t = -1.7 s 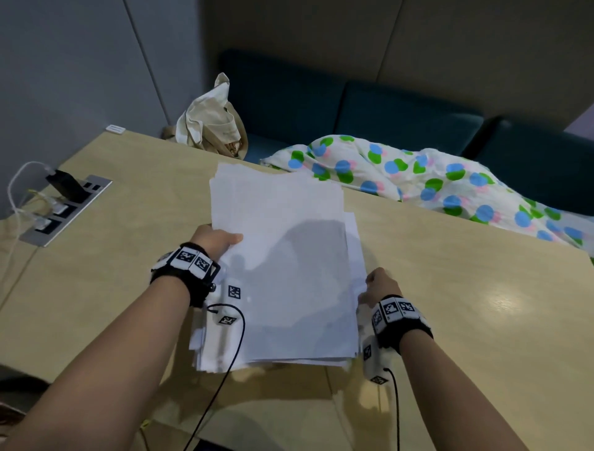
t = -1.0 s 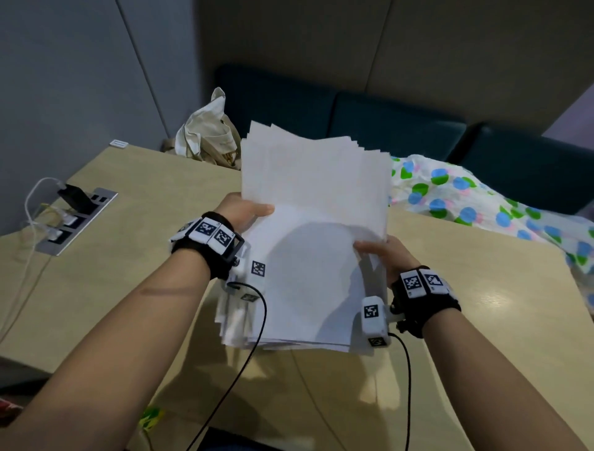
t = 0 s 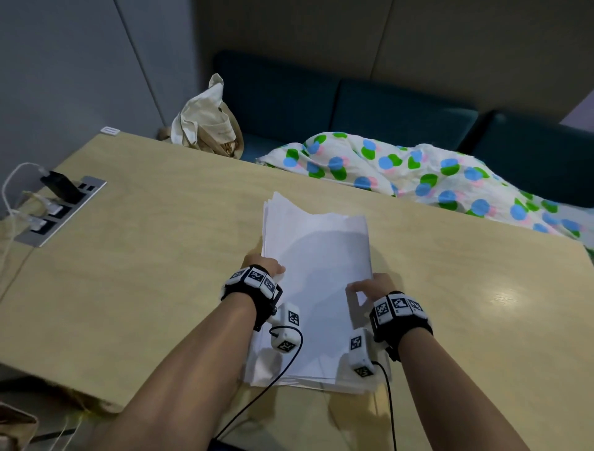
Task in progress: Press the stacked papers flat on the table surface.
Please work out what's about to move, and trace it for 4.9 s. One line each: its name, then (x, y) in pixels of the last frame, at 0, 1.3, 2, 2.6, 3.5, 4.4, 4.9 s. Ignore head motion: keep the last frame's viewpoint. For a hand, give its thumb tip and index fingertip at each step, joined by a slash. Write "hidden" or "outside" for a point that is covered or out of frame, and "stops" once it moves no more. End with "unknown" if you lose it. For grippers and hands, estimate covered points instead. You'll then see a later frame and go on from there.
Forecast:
stack of white papers: (316, 291) (341, 205) (325, 227) (324, 199) (311, 236) (304, 241) (305, 230)
left hand: (283, 265)/(267, 261) (299, 182)/(282, 158) (302, 201)/(286, 165) (243, 235)/(239, 226) (244, 233)/(229, 214) (247, 232)/(245, 220) (238, 239)/(233, 225)
right hand: (349, 289)/(357, 288) (415, 173)/(446, 138) (305, 184)/(278, 113) (404, 134)/(396, 132) (401, 231)/(431, 188) (354, 221)/(338, 185) (341, 203)/(332, 201)

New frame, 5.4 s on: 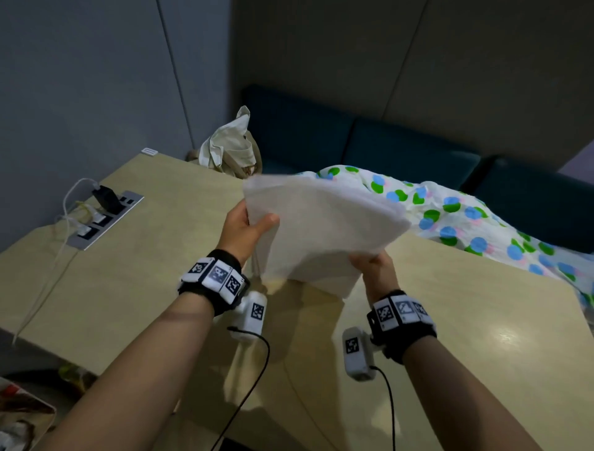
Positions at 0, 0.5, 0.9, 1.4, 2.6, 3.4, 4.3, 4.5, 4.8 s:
stack of white papers: (317, 232) (325, 225) (319, 233) (319, 230) (317, 229) (316, 239) (316, 228) (313, 243) (308, 263)
left hand: (276, 217)/(272, 200) (293, 205)/(289, 192) (296, 213)/(284, 186) (286, 213)/(284, 197) (262, 230)/(264, 225) (261, 251)/(256, 242) (239, 257)/(238, 248) (231, 231)/(230, 221) (239, 250)/(233, 243)
right hand: (348, 258)/(352, 241) (366, 216)/(383, 191) (377, 218)/(393, 171) (374, 212)/(400, 182) (353, 259)/(358, 250) (356, 248)/(387, 221) (380, 196)/(376, 191) (383, 244)/(381, 239) (363, 281)/(366, 274)

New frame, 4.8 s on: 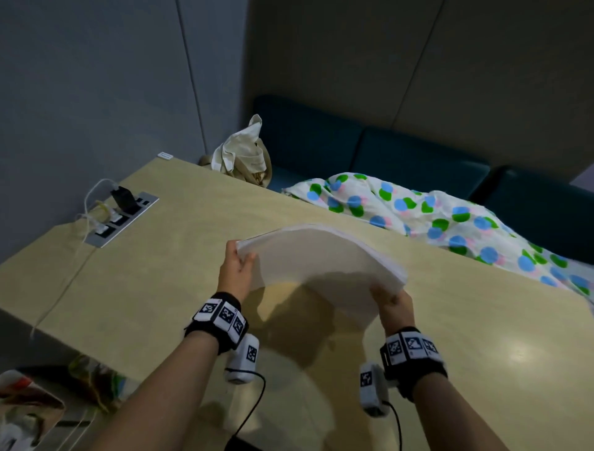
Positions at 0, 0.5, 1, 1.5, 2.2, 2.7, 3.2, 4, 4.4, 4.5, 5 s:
stack of white papers: (318, 265) (315, 262) (316, 262) (314, 260) (313, 263) (302, 259) (332, 241) (327, 259) (317, 302) (316, 301) (315, 295)
left hand: (252, 250)/(246, 243) (269, 235)/(254, 203) (291, 241)/(283, 206) (320, 252)/(333, 219) (267, 232)/(258, 234) (312, 214)/(302, 208) (289, 229)/(285, 210) (275, 246)/(273, 251) (274, 275)/(273, 279) (275, 275)/(273, 278) (280, 273)/(276, 278)
right hand: (373, 284)/(375, 277) (388, 270)/(385, 243) (389, 278)/(380, 266) (386, 278)/(381, 264) (398, 265)/(391, 256) (340, 239)/(338, 238) (369, 243)/(368, 236) (378, 281)/(372, 284) (362, 313)/(353, 315) (358, 310)/(350, 314) (362, 299)/(359, 308)

